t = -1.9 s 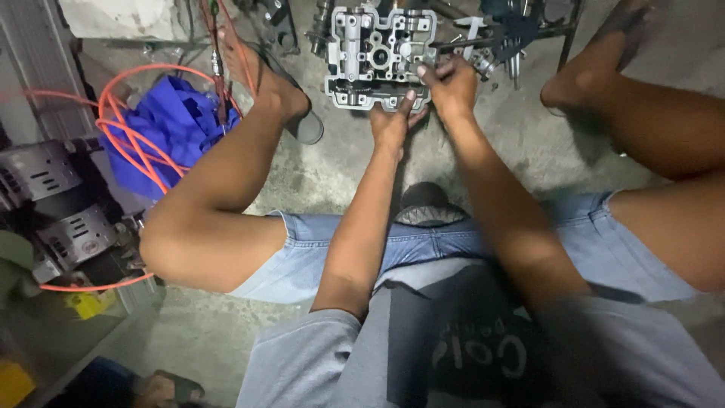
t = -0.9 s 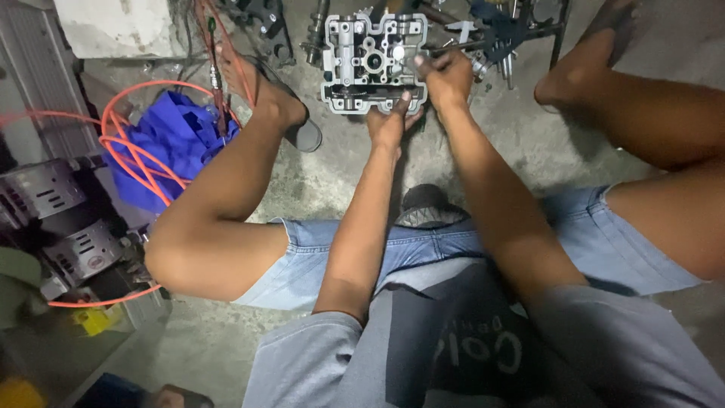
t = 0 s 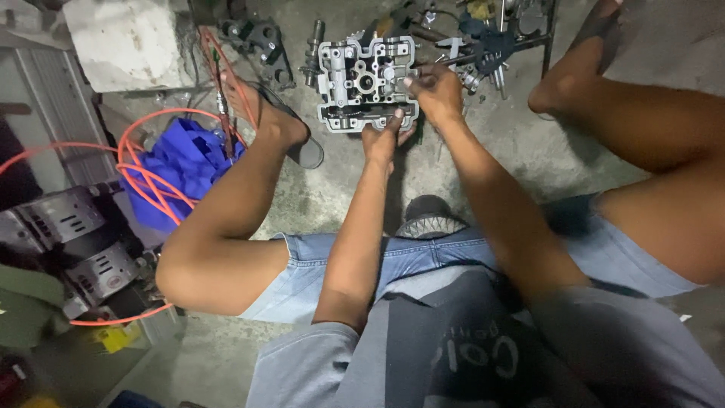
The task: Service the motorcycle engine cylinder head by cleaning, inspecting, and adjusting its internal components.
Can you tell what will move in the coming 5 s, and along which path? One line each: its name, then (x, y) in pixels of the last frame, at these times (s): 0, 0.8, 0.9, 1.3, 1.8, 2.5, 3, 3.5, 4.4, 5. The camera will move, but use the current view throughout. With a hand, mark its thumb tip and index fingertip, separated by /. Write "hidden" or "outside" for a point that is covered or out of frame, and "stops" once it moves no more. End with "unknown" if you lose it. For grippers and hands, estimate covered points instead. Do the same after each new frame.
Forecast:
silver motorcycle cylinder head: (367, 85) (368, 81) (369, 83) (371, 84) (375, 73) (378, 69) (380, 67) (379, 71) (381, 65) (383, 66)
metal feeler gauge: (420, 79) (418, 80) (419, 85) (447, 106) (436, 97) (437, 96) (442, 85) (440, 90) (450, 103) (441, 90)
left hand: (401, 112)/(393, 110) (404, 110)/(394, 110) (403, 108)/(392, 112) (405, 104)/(382, 112) (399, 104)/(381, 113) (379, 95)/(394, 99) (382, 101)/(397, 102) (381, 104)/(396, 106) (379, 94)/(386, 107) (401, 91)/(406, 105)
right hand: (403, 85)/(414, 73) (404, 91)/(419, 71) (405, 94)/(420, 71) (426, 101)/(436, 100) (425, 98)/(438, 104) (429, 94)/(442, 99) (429, 84)/(445, 87) (428, 94)/(442, 96) (442, 102)/(450, 100) (434, 92)/(443, 85)

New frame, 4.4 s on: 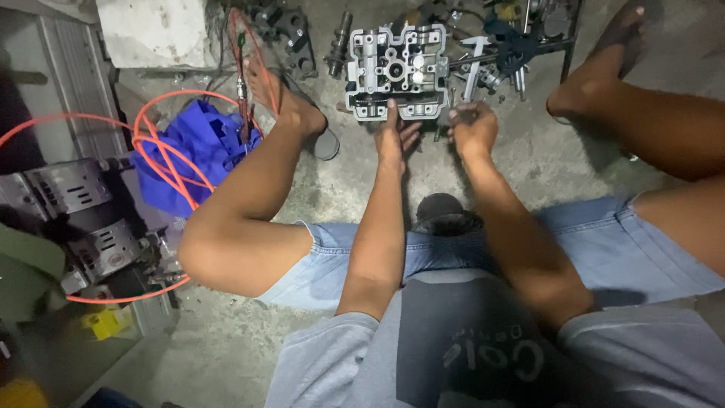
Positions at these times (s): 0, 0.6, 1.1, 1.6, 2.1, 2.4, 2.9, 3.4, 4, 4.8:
metal feeler gauge: (459, 114) (452, 100) (436, 112) (431, 111) (438, 116) (439, 103) (447, 106) (466, 97) (439, 96) (444, 86)
left hand: (393, 99)/(397, 114) (415, 98)/(416, 113) (405, 100)/(413, 115) (409, 101)/(409, 112) (407, 102)/(409, 109) (407, 96)/(405, 106) (413, 98)/(411, 108) (421, 97)/(422, 105) (423, 103)/(425, 110) (427, 104)/(423, 112)
right hand: (450, 113)/(459, 111) (445, 101)/(455, 95) (427, 111)/(445, 114) (429, 107)/(444, 113) (433, 109)/(446, 117) (428, 98)/(443, 109) (439, 102)/(455, 101) (457, 89)/(467, 92) (434, 96)/(451, 95) (442, 89)/(456, 94)

